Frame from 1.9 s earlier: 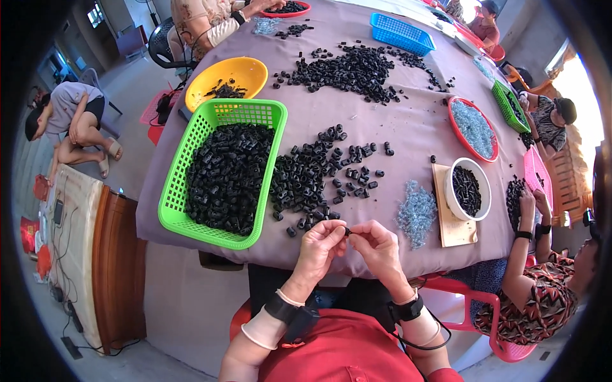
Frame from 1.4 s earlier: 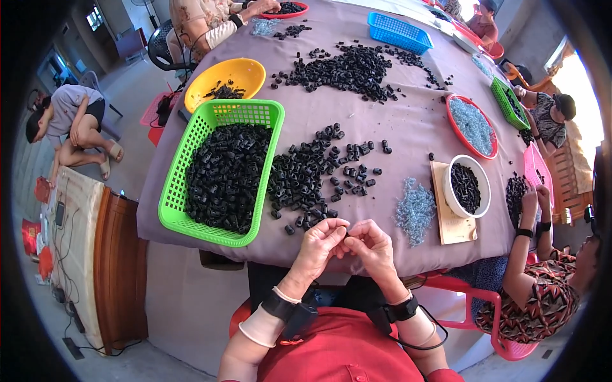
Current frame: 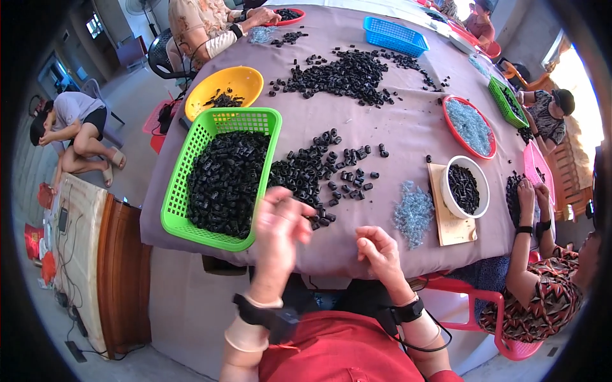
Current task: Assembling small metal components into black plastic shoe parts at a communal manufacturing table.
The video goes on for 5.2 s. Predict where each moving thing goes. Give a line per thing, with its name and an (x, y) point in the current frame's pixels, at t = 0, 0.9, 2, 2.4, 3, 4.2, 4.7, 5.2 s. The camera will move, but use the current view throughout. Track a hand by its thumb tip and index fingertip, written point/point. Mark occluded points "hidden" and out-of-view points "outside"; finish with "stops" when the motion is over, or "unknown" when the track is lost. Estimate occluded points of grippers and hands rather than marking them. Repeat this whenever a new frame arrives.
small black plastic cap: hidden (333, 216) (354, 230) (354, 236) (347, 234) (346, 231) (348, 231) (340, 228)
left hand: (292, 201)/(286, 190) (331, 221)/(329, 217) (355, 235)/(355, 221) (355, 241)/(355, 230) (347, 239)/(348, 228) (345, 235)/(348, 225) (346, 236)/(349, 226) (337, 226)/(339, 221)
right hand: (358, 241)/(356, 233) (383, 236)/(383, 234) (367, 234)/(368, 230) (366, 236)/(363, 232) (354, 235)/(354, 231) (335, 165)/(330, 163) (340, 168)/(336, 162) (354, 234)/(353, 227)

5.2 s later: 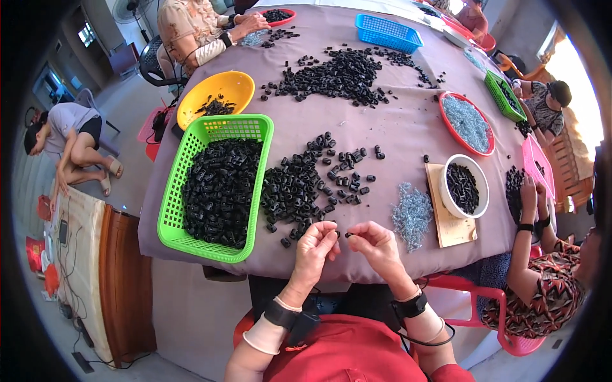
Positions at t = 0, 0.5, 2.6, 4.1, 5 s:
left hand: (334, 231)/(336, 227) (339, 234)/(340, 228) (305, 211)/(310, 205) (349, 235)/(349, 224) (347, 233)/(349, 227)
right hand: (351, 239)/(350, 232) (347, 242)/(347, 239) (351, 247)/(347, 241) (387, 218)/(388, 215) (366, 229)/(363, 224)

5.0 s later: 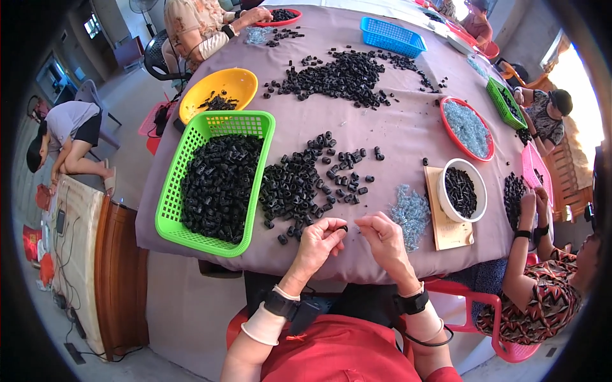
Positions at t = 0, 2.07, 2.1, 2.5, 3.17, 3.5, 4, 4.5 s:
small black plastic cap: (344, 228) (348, 240) stops
left hand: (344, 231)/(346, 225) (344, 242)/(351, 236) stops
right hand: (364, 228)/(360, 223) (356, 193)/(353, 188) (357, 191)/(354, 186) (306, 202)/(294, 190) (353, 194)/(352, 188) (347, 187)/(344, 178) (337, 182)/(331, 175) (354, 179)/(352, 177)

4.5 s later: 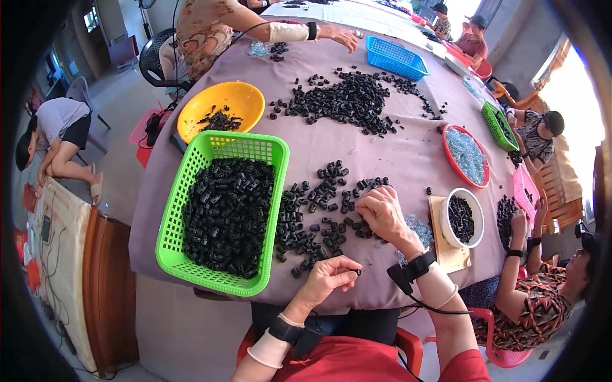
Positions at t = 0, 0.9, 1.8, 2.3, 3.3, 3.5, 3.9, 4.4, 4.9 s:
left hand: (356, 275)/(360, 269) (356, 275)/(360, 269) (351, 270)/(355, 264) (355, 264)/(357, 258) (347, 259)/(352, 255) (345, 259)/(350, 255) (346, 260)/(343, 252) (346, 260)/(344, 251) (240, 212)/(244, 211)
right hand: (362, 209)/(361, 207) (363, 201)/(361, 193) (362, 202)/(357, 196) (363, 261)/(363, 258) (349, 269)/(351, 264) (347, 267)/(347, 259) (347, 269)/(342, 260) (347, 267)/(343, 260) (353, 265)/(346, 261)

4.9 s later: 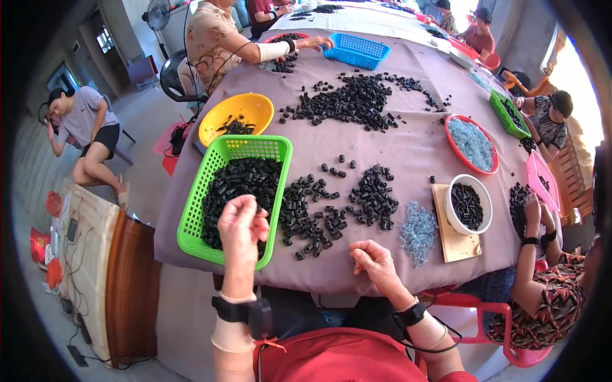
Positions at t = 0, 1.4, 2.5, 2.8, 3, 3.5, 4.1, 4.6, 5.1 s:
blue plastic basket: (356, 51) (361, 119) (368, 117) (364, 125) (362, 124) (363, 127) (347, 131) (346, 128) (344, 127)
left hand: (249, 198)/(252, 198) (307, 227)/(295, 208) (318, 197)/(315, 179) (312, 181)/(296, 165) (314, 180)/(296, 163) (321, 187)/(311, 167) unknown
right hand: (356, 252)/(350, 249) (396, 140)/(392, 157) (397, 170)/(397, 171) (398, 172)/(399, 175) (397, 170)/(399, 174) (398, 172)/(398, 178) (395, 175)/(396, 175) (395, 176)/(400, 164) (397, 177)/(410, 151)

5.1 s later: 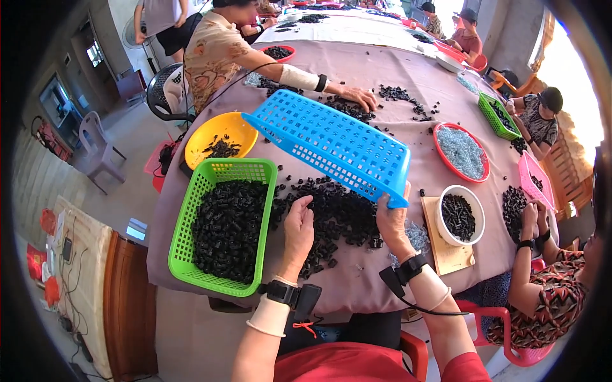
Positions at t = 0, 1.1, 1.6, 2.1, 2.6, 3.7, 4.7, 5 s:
blue plastic basket: (330, 145) (329, 147) (340, 147) (320, 147) (341, 106) (443, 74) (393, 78) (361, 77)
left hand: (311, 212)/(311, 197) (297, 221)/(294, 206) (307, 191)/(317, 183) (347, 162)/(329, 145) (372, 218)/(351, 182) (271, 118)/(276, 122) (295, 296)/(297, 289) (294, 291)/(297, 285)
right hand: (385, 195)/(398, 168) (391, 183)/(396, 155) (392, 192)/(410, 161) (375, 213)/(405, 170) (392, 157)/(407, 134) (455, 100)/(463, 108) (411, 107)/(420, 107) (395, 103)/(401, 105)

